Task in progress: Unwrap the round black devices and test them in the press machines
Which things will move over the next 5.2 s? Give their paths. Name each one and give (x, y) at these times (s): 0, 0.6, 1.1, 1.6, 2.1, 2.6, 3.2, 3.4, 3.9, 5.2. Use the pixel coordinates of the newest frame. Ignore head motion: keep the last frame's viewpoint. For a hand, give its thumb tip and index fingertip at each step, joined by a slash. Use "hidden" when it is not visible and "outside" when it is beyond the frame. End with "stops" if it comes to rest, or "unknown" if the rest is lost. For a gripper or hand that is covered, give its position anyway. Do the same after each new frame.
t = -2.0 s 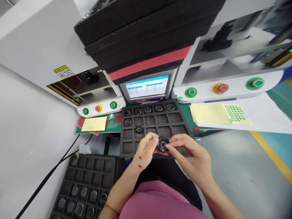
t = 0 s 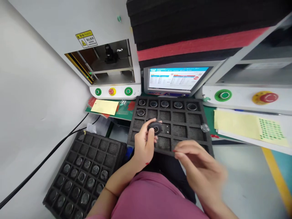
round black device: (155, 128) (190, 152) (187, 155) (188, 169) (193, 166) (196, 167) (196, 166) (193, 160) (198, 157) (195, 171)
small red sticker: (175, 151) (185, 141) (194, 132) (197, 134) hidden hidden hidden (189, 162) (191, 151) hidden
small red sticker: (147, 164) hidden hidden (141, 162) hidden hidden hidden hidden hidden (141, 177)
left hand: (153, 128)/(155, 120) (186, 167)/(187, 136) (185, 167)/(184, 156) (175, 178)/(187, 153) (192, 195)/(191, 149) (195, 187)/(194, 150) (191, 181)/(193, 151) (192, 179)/(188, 141) (195, 160)/(193, 162) (181, 160)/(186, 173)
right hand: (175, 150)/(175, 155) (201, 156)/(197, 162) (192, 154)/(197, 133) (191, 163)/(202, 135) (209, 178)/(208, 187) (203, 176)/(203, 188) (199, 168)/(202, 173) (205, 167)/(195, 158) (199, 153)/(185, 148) (182, 177)/(221, 166)

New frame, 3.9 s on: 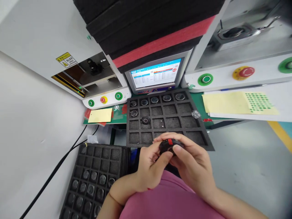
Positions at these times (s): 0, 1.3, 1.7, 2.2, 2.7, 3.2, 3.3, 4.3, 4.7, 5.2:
round black device: (171, 147) (167, 160) (166, 166) (169, 172) (164, 168) (162, 160) (163, 139) (156, 121) stops
round black device: (146, 120) (146, 120) (146, 120) (146, 120) (146, 120) (146, 120) (146, 120) (142, 122) (159, 136) (167, 145)
small red sticker: hidden (129, 176) (133, 182) (132, 187) (130, 183) (131, 175) (140, 159) (141, 162) (142, 163) (137, 165)
left hand: (174, 150)/(177, 152) (160, 153)/(171, 164) (156, 149)/(173, 170) (159, 158)/(176, 165) (155, 155)/(172, 169) (156, 143)/(170, 160) (161, 128)/(166, 138) (146, 123)/(146, 122) (167, 139)/(160, 138) (162, 149)/(176, 143)
right hand: (172, 142)/(163, 141) (168, 168)/(180, 150) (179, 180)/(187, 155) unknown

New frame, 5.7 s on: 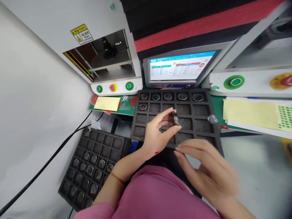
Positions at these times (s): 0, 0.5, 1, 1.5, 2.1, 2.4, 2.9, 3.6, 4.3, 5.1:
round black device: (176, 119) (167, 112) (185, 135) (201, 151) (197, 150) (177, 130) (192, 145) (182, 145) (182, 155) (189, 173)
small red sticker: (156, 153) hidden hidden hidden hidden (170, 120) (187, 140) (191, 145) hidden hidden
left hand: (184, 128)/(176, 109) (175, 120)/(165, 101) (195, 152)/(184, 117) (201, 169)/(210, 133) (197, 166)/(208, 137) (175, 133)/(183, 122) (199, 150)/(198, 147) (190, 150)/(186, 149) (194, 165)/(187, 161) (202, 183)/(188, 177)
right hand: (178, 149)/(177, 151) (164, 150)/(162, 155) (194, 150)/(198, 156) (207, 156)/(207, 165) (199, 149)/(199, 144) (226, 137)/(217, 136) (189, 141)/(186, 138) (191, 144)/(191, 143) (196, 160)/(177, 137) (198, 188)/(187, 162)

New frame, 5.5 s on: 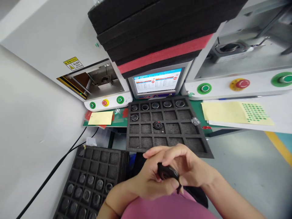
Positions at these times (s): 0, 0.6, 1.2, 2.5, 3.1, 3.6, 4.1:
round black device: (168, 173) (170, 171) (171, 173) (166, 169) (170, 165) (198, 153) (203, 149)
small red sticker: hidden (179, 174) hidden (167, 166) hidden hidden hidden
left hand: (184, 184)/(177, 180) (182, 177)/(177, 178) (178, 177)/(177, 180) (163, 163)/(170, 170) (169, 155)/(176, 156) (159, 131)/(160, 121) (158, 130)/(160, 123)
right hand: (180, 190)/(170, 163) (178, 179)/(161, 160) (173, 178)/(164, 160) (179, 182)/(163, 151) (169, 166)/(169, 166) (192, 157)/(232, 156) (198, 154)/(229, 149)

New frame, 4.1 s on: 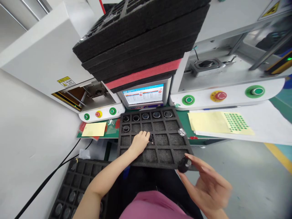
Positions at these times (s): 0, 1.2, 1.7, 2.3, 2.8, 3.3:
round black device: (150, 137) (137, 120) (137, 120) (137, 120) (137, 119) (98, 96)
round black device: (184, 164) (155, 119) (155, 119) (155, 119) (154, 118) (157, 120)
round black device: (98, 92) (98, 92) (113, 108) (138, 136) (136, 137) (136, 137)
round black device: (206, 64) hidden hidden (164, 126) (155, 137) (155, 137)
left hand: (148, 142)/(150, 135) (108, 103)/(108, 102) unknown
right hand: (179, 169)/(200, 166) (176, 106)/(180, 105) unknown

